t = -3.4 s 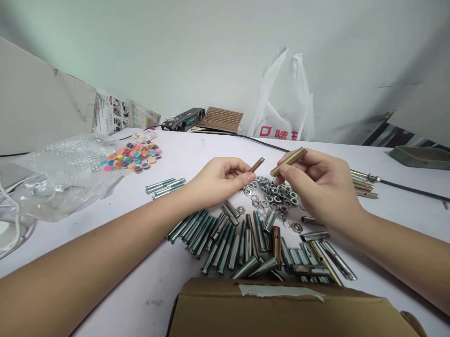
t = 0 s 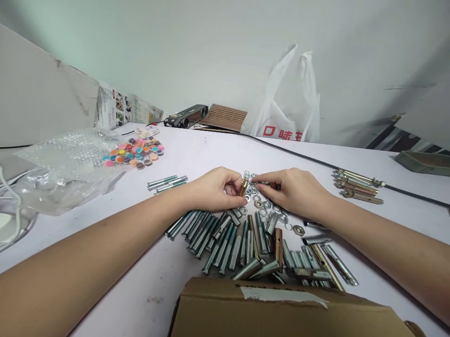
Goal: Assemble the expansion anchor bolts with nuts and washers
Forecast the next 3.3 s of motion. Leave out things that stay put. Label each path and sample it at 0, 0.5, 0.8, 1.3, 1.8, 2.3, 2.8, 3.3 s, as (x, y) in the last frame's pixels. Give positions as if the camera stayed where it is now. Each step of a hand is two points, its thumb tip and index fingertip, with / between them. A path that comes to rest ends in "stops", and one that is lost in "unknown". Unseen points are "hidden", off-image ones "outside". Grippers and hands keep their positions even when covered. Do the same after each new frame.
gold anchor sleeve: (243, 188) (245, 185) (246, 185) (244, 183) (246, 182) (253, 186) (257, 190) (253, 190)
left hand: (248, 203)/(242, 200) (253, 200)/(249, 196) (253, 200)/(250, 196) (252, 200)/(248, 196) (253, 199)/(249, 195) (259, 202)/(250, 198) (261, 202)/(250, 199) (259, 203)/(254, 200)
right hand: (261, 186)/(252, 183) (263, 176)/(259, 184) (265, 176)/(262, 184) (268, 177)/(268, 179) (271, 173)/(272, 179) (258, 173)/(261, 186) (258, 171)/(265, 190) (258, 183)/(253, 180)

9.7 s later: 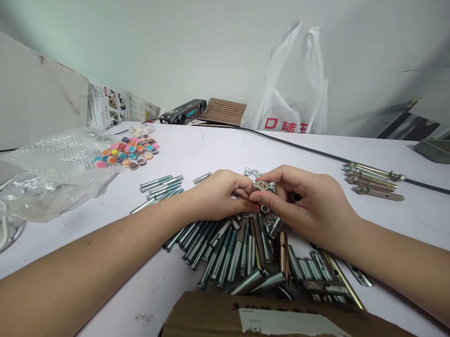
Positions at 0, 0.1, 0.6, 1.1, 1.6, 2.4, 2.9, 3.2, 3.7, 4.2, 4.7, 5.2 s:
gold anchor sleeve: (256, 193) (255, 195) (256, 193) (251, 187) (250, 193) (261, 171) (260, 171) (263, 177) (264, 177) (269, 186) stops
gold flange nut: (262, 185) (258, 184) (262, 186) (268, 188) (262, 195) (283, 176) (285, 178) (283, 180) (294, 183) (293, 189) (301, 186) (297, 184)
left hand: (261, 210)/(252, 208) (261, 210)/(254, 208) (257, 206)/(250, 206) (245, 179)/(233, 199) (245, 176)/(225, 202) (249, 164)/(227, 186) (249, 155)/(225, 183) (255, 168)/(230, 190) (253, 162)/(230, 191) (260, 191)/(238, 199) (258, 202)/(233, 200) (256, 199)/(232, 199)
right hand: (257, 196)/(260, 185) (259, 203)/(257, 178) (263, 196)/(261, 186) (275, 199)/(263, 183) (264, 202)/(265, 200) (283, 180)/(282, 199) (286, 183)/(276, 169) (284, 179)/(284, 193) (284, 189)/(282, 187) (282, 170)/(299, 211) (312, 156)/(291, 229) (316, 162)/(282, 180)

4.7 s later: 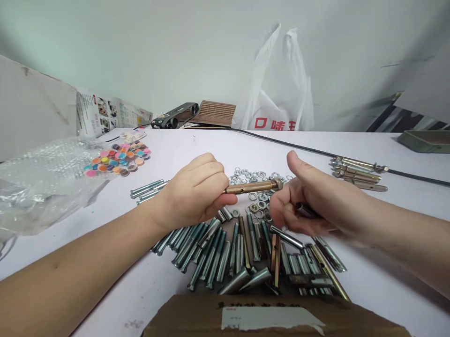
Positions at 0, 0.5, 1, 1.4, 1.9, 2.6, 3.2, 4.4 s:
gold anchor sleeve: (250, 187) (247, 186) (249, 188) (253, 195) (259, 193) (259, 197) (257, 183) (267, 194)
gold flange nut: (278, 184) (275, 182) (278, 185) (282, 193) (288, 200) (286, 209) (286, 190) hidden
left hand: (238, 202)/(217, 201) (235, 200)/(216, 200) (234, 202)/(216, 202) (240, 212)/(220, 206) (236, 178)/(220, 203) (240, 169)/(223, 203) (238, 165)/(220, 198) (253, 205)/(262, 194)
right hand: (290, 154)/(275, 227) (289, 160)/(264, 179) (271, 201)/(274, 206) (275, 189)/(313, 215) (284, 194)/(296, 222) (276, 211)/(305, 221) (277, 198)/(280, 196) (273, 190)/(303, 221)

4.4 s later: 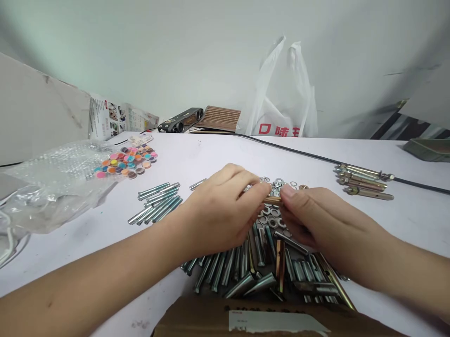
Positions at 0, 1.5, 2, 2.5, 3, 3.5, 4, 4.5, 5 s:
gold anchor sleeve: (271, 199) (372, 179) (369, 192) stops
copper-gold anchor sleeve: (281, 264) (281, 264) (281, 264) (279, 267) (272, 214) (273, 187) (282, 184) (278, 188) (241, 187)
gold threaded bolt: (251, 257) (251, 257) (251, 257) (251, 257) (254, 224) (256, 195) (262, 201) (261, 200) hidden
left hand: (259, 210)/(268, 199) (242, 192)/(250, 179) (222, 208)/(246, 203) (255, 233)/(246, 226) (253, 237)/(247, 235) (258, 211)/(256, 214) (260, 209)/(260, 207) (264, 206)/(262, 201) (257, 205)/(257, 191)
right hand: (279, 196)/(308, 227) (352, 148)/(375, 161) (291, 241)/(297, 247) (294, 267)/(286, 262) (282, 221)/(283, 218) (278, 187)/(277, 183) (284, 186)/(281, 180) (271, 196)/(265, 177) (265, 217)/(263, 211)

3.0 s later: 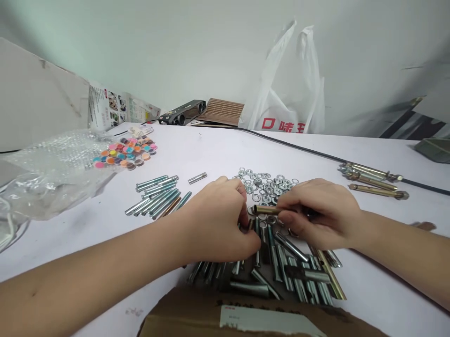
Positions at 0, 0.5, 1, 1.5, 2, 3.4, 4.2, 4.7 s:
copper-gold anchor sleeve: (271, 211) (274, 183) (283, 181) (279, 184) (240, 182) (252, 186) (261, 182) (258, 180)
gold threaded bolt: (252, 217) (256, 191) (261, 197) (261, 196) hidden hidden hidden (235, 182)
gold flange nut: hidden hidden hidden hidden (256, 209) (270, 182) (284, 181) (281, 179)
left hand: (250, 232)/(244, 231) (257, 207)/(255, 210) (259, 205)/(259, 203) (264, 203)/(262, 197) (256, 201)/(257, 187) (245, 197)/(255, 187) (244, 188)/(255, 179) (244, 186)/(254, 177)
right hand: (281, 218)/(282, 215) (279, 183)/(278, 179) (286, 182)/(283, 176) (271, 193)/(266, 172) (264, 213)/(262, 207) (275, 189)/(265, 176) (283, 175)/(280, 190) (286, 181)/(277, 179)

